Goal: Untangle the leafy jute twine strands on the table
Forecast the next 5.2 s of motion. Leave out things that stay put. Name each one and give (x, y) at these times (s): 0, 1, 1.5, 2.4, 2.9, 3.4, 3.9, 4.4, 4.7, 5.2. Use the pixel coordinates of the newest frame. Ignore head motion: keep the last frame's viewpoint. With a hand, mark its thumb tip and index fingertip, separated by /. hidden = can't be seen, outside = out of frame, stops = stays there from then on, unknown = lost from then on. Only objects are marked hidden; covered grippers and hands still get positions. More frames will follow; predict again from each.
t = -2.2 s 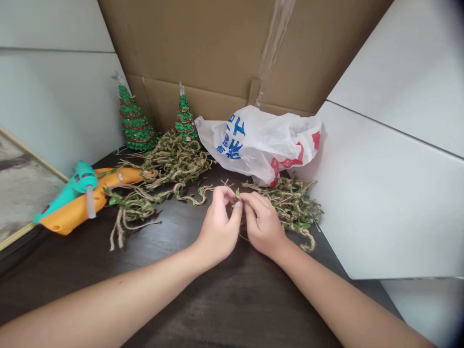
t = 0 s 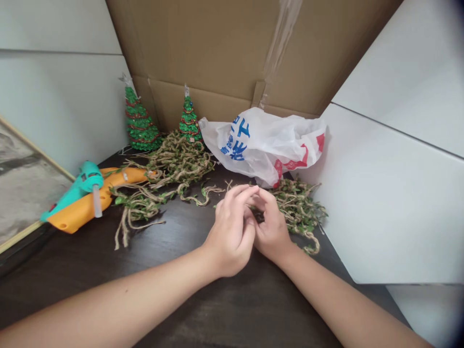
leafy jute twine strand: (252, 203) (248, 205) (243, 199) (243, 201) (247, 200) (248, 205) (245, 206) (247, 203) (246, 199) (242, 202)
left hand: (248, 220)/(258, 190) (248, 207)/(253, 219) (239, 197)/(249, 197) (247, 203)/(246, 217) (248, 204)/(249, 200) (239, 207)/(243, 193) (249, 214)/(252, 190) (247, 207)/(246, 222) (248, 207)/(258, 201) (235, 198)/(240, 212)
right hand: (246, 211)/(250, 189) (251, 205)/(246, 204) (250, 205)/(243, 204) (252, 204)/(244, 204) (254, 203)/(246, 202) (258, 200)/(250, 198) (248, 210)/(244, 197) (253, 202)/(250, 196) (248, 205)/(241, 206) (248, 211)/(244, 212)

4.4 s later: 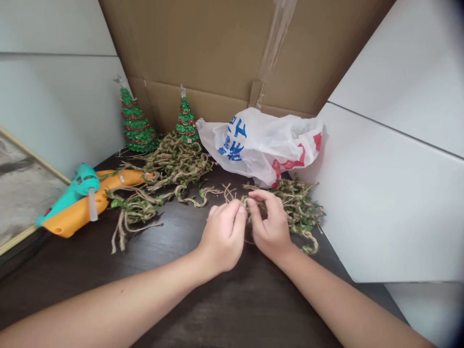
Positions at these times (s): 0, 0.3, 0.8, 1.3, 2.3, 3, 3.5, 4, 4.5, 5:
leafy jute twine strand: (245, 204) (243, 200) (239, 203) (244, 203) (236, 207) (230, 193) (231, 191) (236, 188) (228, 183) (227, 179)
left hand: (244, 207)/(244, 223) (246, 208)/(255, 201) (232, 199)/(237, 213) (244, 204)/(240, 218) (231, 189)/(232, 189) (223, 184)/(228, 176) (227, 184)/(227, 189) (231, 190)/(241, 186) (226, 176)/(229, 179) (226, 177)/(224, 190)
right hand: (251, 203)/(248, 197) (246, 206)/(239, 207) (246, 211)/(241, 213) (249, 212)/(246, 218) (240, 188)/(238, 186) (238, 185)/(228, 176) (236, 184)/(231, 182) (237, 184)/(231, 187) (232, 186)/(228, 186) (233, 185)/(226, 176)

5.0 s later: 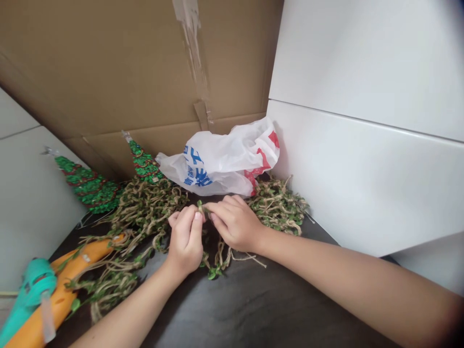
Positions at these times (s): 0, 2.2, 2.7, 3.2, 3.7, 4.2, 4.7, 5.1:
leafy jute twine strand: (204, 213) (217, 221) (211, 219) (210, 207) (218, 234) (222, 227) (216, 212) (214, 222)
left hand: (200, 214)/(204, 226) (202, 216)/(211, 209) unknown
right hand: (211, 218)/(203, 209) (222, 291)/(228, 283) (219, 217)/(224, 219) (225, 205)/(232, 214) (224, 226)/(221, 223) unknown

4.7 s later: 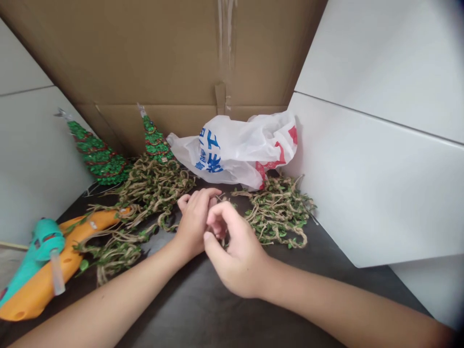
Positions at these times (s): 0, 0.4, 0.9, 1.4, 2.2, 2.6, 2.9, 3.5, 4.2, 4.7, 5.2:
leafy jute twine strand: (223, 199) (221, 208) (226, 209) (222, 203) (221, 210) (227, 206) (222, 206) (226, 216) (223, 209) (224, 203) (222, 204)
left hand: (214, 203)/(222, 198) (211, 205)/(219, 200) (221, 213)/(223, 219) (219, 211)/(230, 199) (216, 206)/(220, 201) (216, 208)/(225, 210) (218, 211)/(221, 202) (220, 211)/(231, 196) (220, 216)/(227, 213) (222, 211)/(226, 199) (218, 205)/(219, 207)
right hand: (210, 234)/(211, 229) (222, 217)/(222, 204) (232, 208)/(227, 208) (225, 208)/(221, 212) (224, 214)/(220, 218) (236, 203)/(229, 207) (229, 206)/(226, 212) (229, 206)/(227, 214) (229, 206)/(226, 215) (226, 211)/(229, 221) (230, 204)/(228, 209)

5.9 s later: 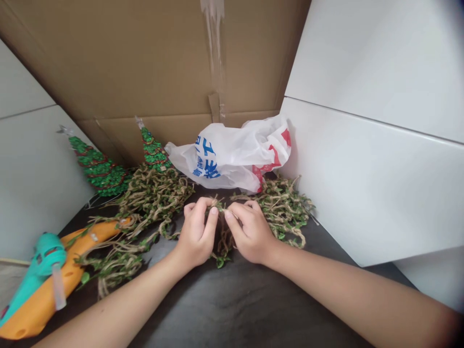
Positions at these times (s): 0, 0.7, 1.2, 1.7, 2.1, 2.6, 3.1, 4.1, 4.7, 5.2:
leafy jute twine strand: (220, 210) (223, 212) (225, 210) (229, 207) (231, 204) (226, 208) (228, 212) (227, 208) (223, 206) (219, 204)
left hand: (216, 210)/(219, 212) (221, 212)/(216, 228) (220, 209)/(217, 220) (219, 210)/(219, 209) (219, 208)/(218, 208) (221, 211)/(222, 207) (206, 201)/(211, 202) (220, 213)/(223, 207) (220, 218)/(229, 207) (215, 211)/(223, 204)
right hand: (226, 213)/(233, 228) (227, 214)/(230, 227) (228, 215)/(229, 197) (244, 202)/(240, 215) (237, 219)/(237, 194) (233, 204)/(229, 206) (242, 214)/(241, 197) (233, 206)/(227, 208) (229, 207)/(222, 202) (225, 214)/(214, 211)

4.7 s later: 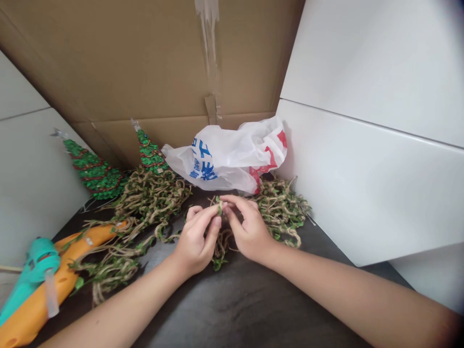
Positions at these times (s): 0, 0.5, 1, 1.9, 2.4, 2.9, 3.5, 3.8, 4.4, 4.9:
leafy jute twine strand: (220, 208) (216, 206) (214, 210) (219, 219) (222, 208) (222, 211) (223, 211) (223, 218) (228, 213) (217, 208)
left hand: (217, 221)/(226, 209) (212, 213)/(219, 206) (210, 213)/(212, 230) (219, 212)/(219, 218) (217, 215)/(220, 217) (219, 218)/(225, 217) (217, 213)/(214, 210) (216, 212)/(215, 210) (224, 224)/(227, 226) (216, 214)/(221, 209)
right hand: (226, 209)/(218, 204) (222, 216)/(211, 213) (225, 216)/(210, 215) (224, 213)/(215, 205) (230, 206)/(224, 208) (222, 215)/(212, 213) (231, 212)/(230, 224) (231, 214)/(228, 214) (231, 206)/(224, 208) (222, 214)/(214, 211)

